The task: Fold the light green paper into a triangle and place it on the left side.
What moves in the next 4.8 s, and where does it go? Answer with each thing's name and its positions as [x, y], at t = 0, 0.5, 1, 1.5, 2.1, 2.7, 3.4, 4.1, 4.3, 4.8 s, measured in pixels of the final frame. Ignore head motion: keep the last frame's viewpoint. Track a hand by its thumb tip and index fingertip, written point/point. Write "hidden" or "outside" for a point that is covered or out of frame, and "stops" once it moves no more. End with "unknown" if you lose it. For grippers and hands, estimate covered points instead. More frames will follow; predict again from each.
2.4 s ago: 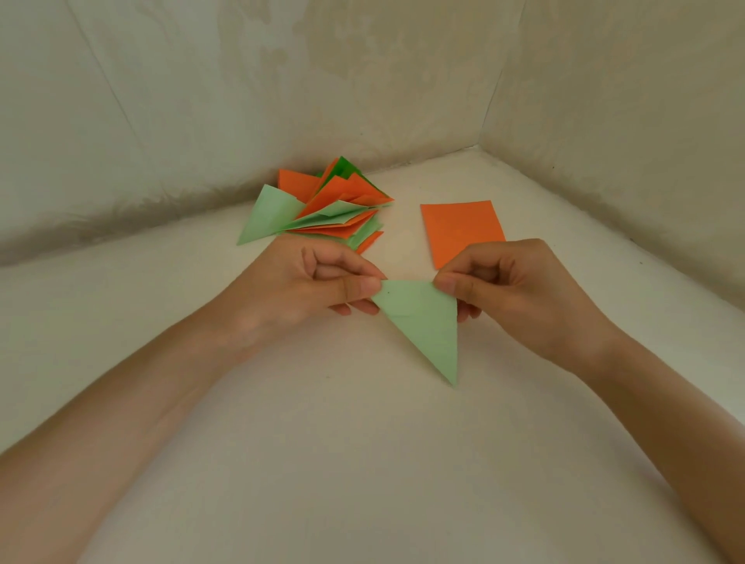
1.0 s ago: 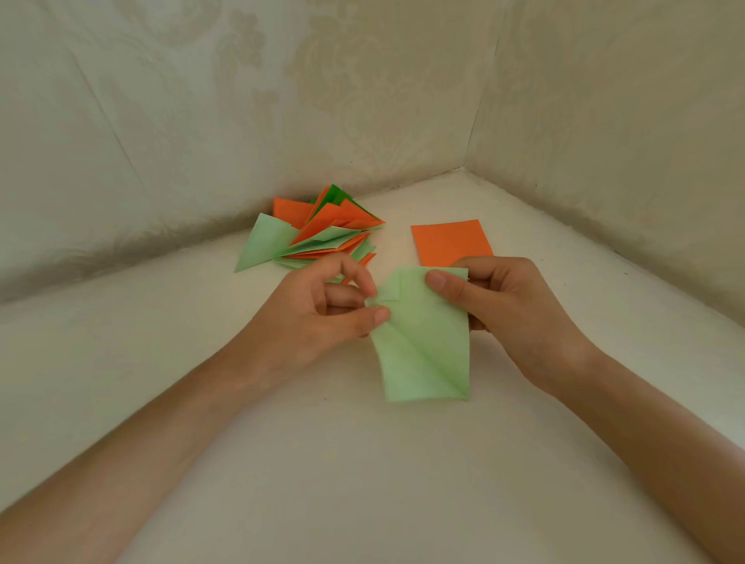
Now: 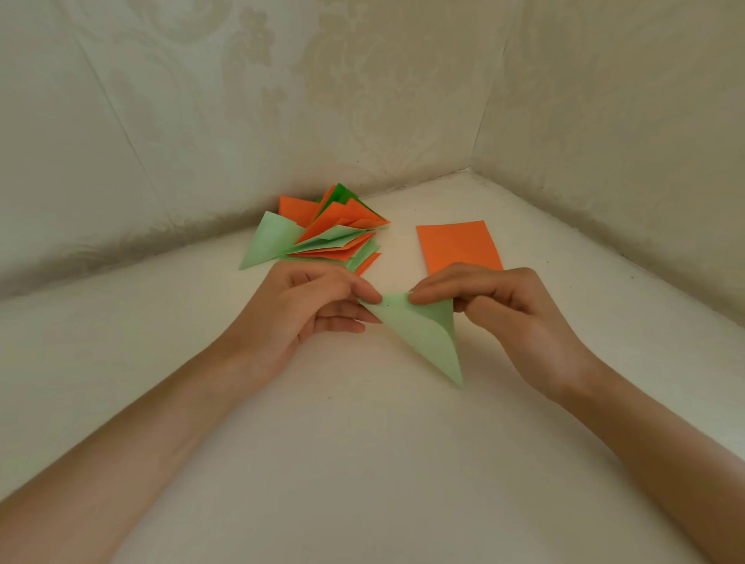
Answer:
light green paper: [426, 329] [432, 322] [433, 327] [436, 333] [446, 336] [428, 328] [432, 328] [420, 317] [395, 232] [332, 242]
left hand: [350, 289]/[384, 302] [380, 305]/[384, 283] [392, 312]/[395, 315] [383, 339]/[406, 337] [381, 344]/[401, 339] [352, 349]/[379, 337] [369, 368]/[387, 353] [331, 275]/[331, 272] [318, 266]/[320, 269] [305, 268]/[319, 252]
right hand: [463, 311]/[409, 302] [421, 296]/[418, 281] [434, 293]/[429, 292] [451, 306]/[416, 303] [573, 354]/[513, 360] [491, 365]/[428, 351] [435, 334]/[441, 298] [436, 305]/[426, 290] [423, 226]/[412, 223] [369, 267]/[344, 266]

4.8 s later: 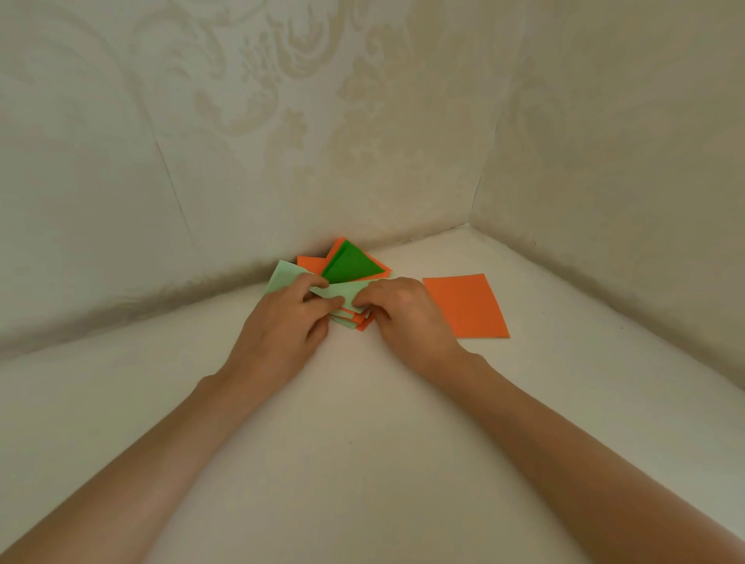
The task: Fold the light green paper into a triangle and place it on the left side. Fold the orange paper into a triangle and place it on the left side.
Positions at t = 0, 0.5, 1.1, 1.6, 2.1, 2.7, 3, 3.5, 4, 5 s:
light green paper: [347, 293] [347, 290] [335, 263] stops
orange paper: [468, 306] [468, 306] [475, 303] [476, 346] [422, 380] [420, 390] [414, 384] [417, 395] [432, 389] [425, 374]
left hand: [323, 317]/[336, 302] [337, 308]/[322, 319] [392, 322]/[385, 304] [430, 342]/[436, 330] [350, 352]/[406, 340] [418, 323]/[420, 340] [417, 380]/[411, 339] [428, 377]/[419, 349] [445, 364]/[442, 339] [423, 342]/[428, 327]
right hand: [381, 317]/[358, 315] [552, 342]/[523, 342] [471, 318]/[482, 329] [497, 319]/[490, 338] [463, 384]/[455, 390] [438, 370]/[441, 381] [430, 372]/[427, 373] [428, 374]/[429, 377] [444, 364]/[451, 363] [466, 352]/[456, 353]

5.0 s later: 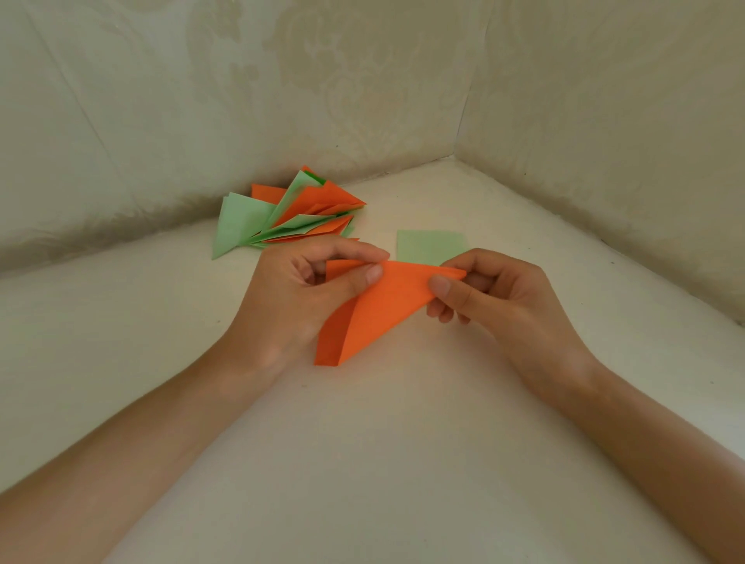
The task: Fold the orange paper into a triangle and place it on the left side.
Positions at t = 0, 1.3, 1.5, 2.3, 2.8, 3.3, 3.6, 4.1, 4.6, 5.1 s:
orange paper: [380, 303] [379, 307] [379, 307] [377, 333] [378, 347] [395, 326] [379, 329] [369, 331] [374, 337] [388, 318]
left hand: [385, 272]/[392, 255] [381, 276]/[395, 259] [383, 278]/[391, 259] [374, 306]/[380, 302] [366, 323]/[435, 312] [332, 343]/[397, 340] [281, 346]/[372, 350] [340, 326]/[346, 284] [375, 355]/[376, 297] [355, 316]/[349, 257]
right hand: [435, 282]/[426, 286] [451, 271]/[438, 286] [445, 277]/[439, 285] [430, 308]/[432, 309] [428, 306]/[430, 310] [431, 306]/[436, 311] [431, 307]/[439, 313] [432, 309]/[432, 315] [396, 335]/[399, 317] [399, 302]/[424, 259]

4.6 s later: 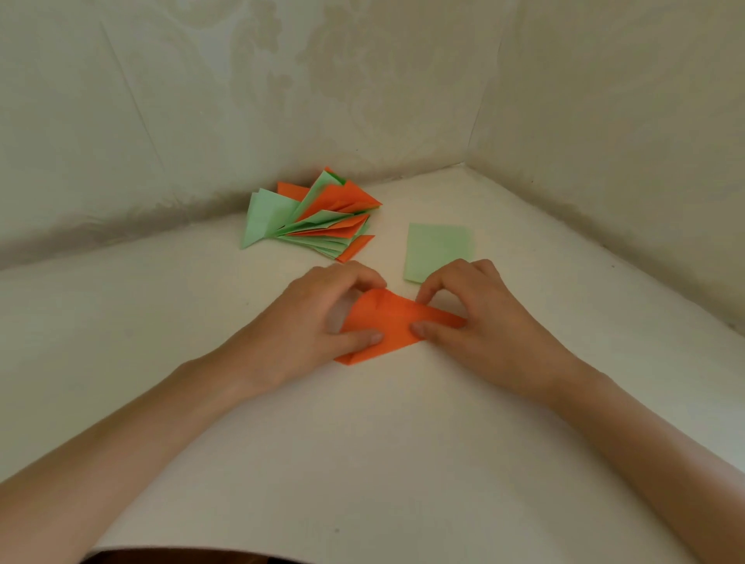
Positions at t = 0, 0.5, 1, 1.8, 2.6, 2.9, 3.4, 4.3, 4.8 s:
orange paper: [389, 322] [403, 304] [380, 334] [378, 370] [378, 385] [375, 375] [384, 378] [432, 343] [424, 323]
left hand: [389, 338]/[392, 285] [374, 300]/[369, 248] [376, 294]/[383, 289] [387, 299]/[399, 312] [392, 310]/[396, 321] [391, 303]/[394, 312] [402, 312]/[403, 315] [379, 314]/[375, 299] [361, 292]/[381, 289]
right hand: [408, 322]/[412, 306] [414, 291]/[437, 253] [430, 296]/[407, 301] [408, 307]/[400, 305] [405, 313]/[395, 308] [414, 293]/[405, 314] [404, 310]/[404, 321] [412, 308]/[419, 299] [438, 307]/[407, 283]

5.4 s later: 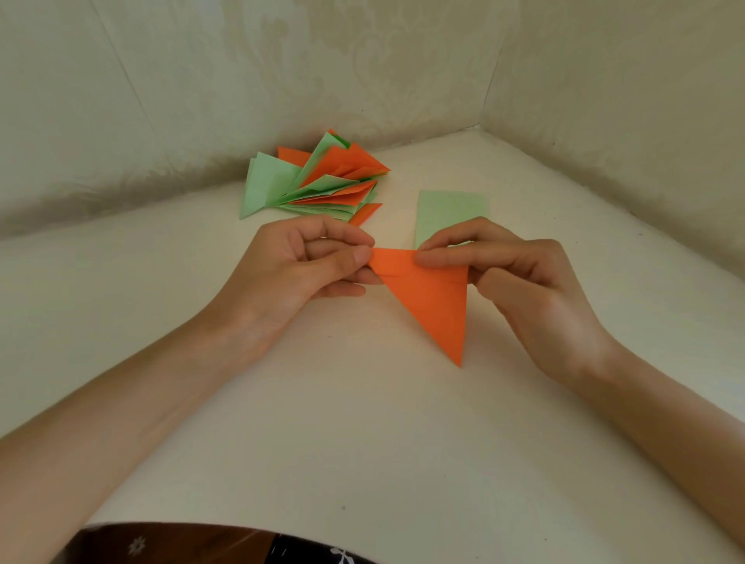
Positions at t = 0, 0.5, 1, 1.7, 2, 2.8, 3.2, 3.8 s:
orange paper: [431, 291] [446, 341] [425, 308] [422, 301] [426, 299] [397, 317] [401, 328] [428, 306]
left hand: [368, 256]/[375, 244] [403, 293]/[402, 284] [385, 264]/[386, 261] [388, 286]/[383, 239] [406, 258]/[383, 278] [354, 257]/[377, 265] [372, 267]/[384, 262] [369, 276]/[393, 263]
right hand: [472, 290]/[418, 267] [413, 293]/[412, 297] [426, 270]/[426, 276] [437, 259]/[429, 273] [447, 259]/[432, 271] [467, 242]/[416, 266] [442, 249]/[421, 254] [443, 265]/[437, 277]

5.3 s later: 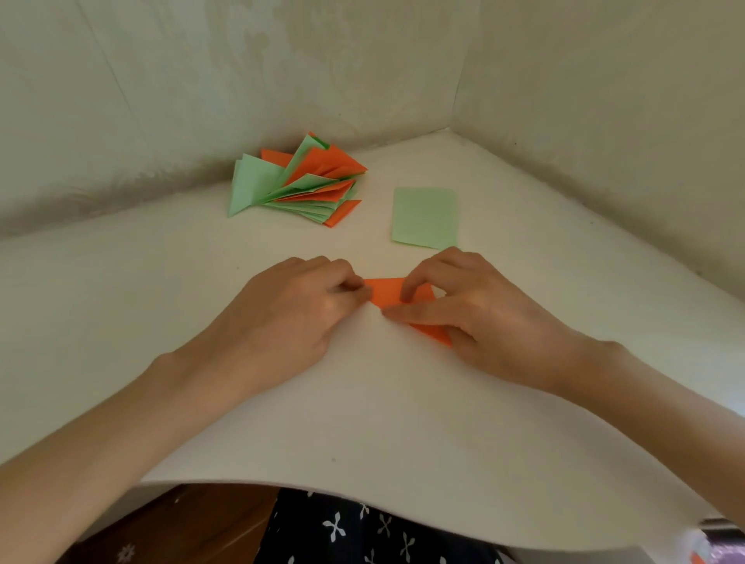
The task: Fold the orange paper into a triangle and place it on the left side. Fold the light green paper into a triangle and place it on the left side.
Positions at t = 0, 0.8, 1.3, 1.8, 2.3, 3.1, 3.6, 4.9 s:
orange paper: [402, 298] [399, 296] [397, 294] [369, 205] [381, 169] [319, 189] [336, 180] [354, 165]
light green paper: [425, 217] [425, 217] [425, 217] [425, 217] [425, 217] [425, 217] [425, 217] [440, 273]
left hand: [341, 303]/[366, 294] [316, 303]/[343, 291] [381, 288]/[362, 279] [323, 187]/[315, 170] [317, 206]/[314, 167] [276, 182]/[293, 182] [296, 195]/[310, 197] [435, 250]/[434, 251]
right hand: [434, 300]/[388, 307] [461, 316]/[412, 322] [442, 321]/[409, 325] [384, 214]/[385, 207] [398, 173]/[396, 172] [326, 180]/[326, 161] [432, 164]/[411, 162] [465, 279]/[451, 275]

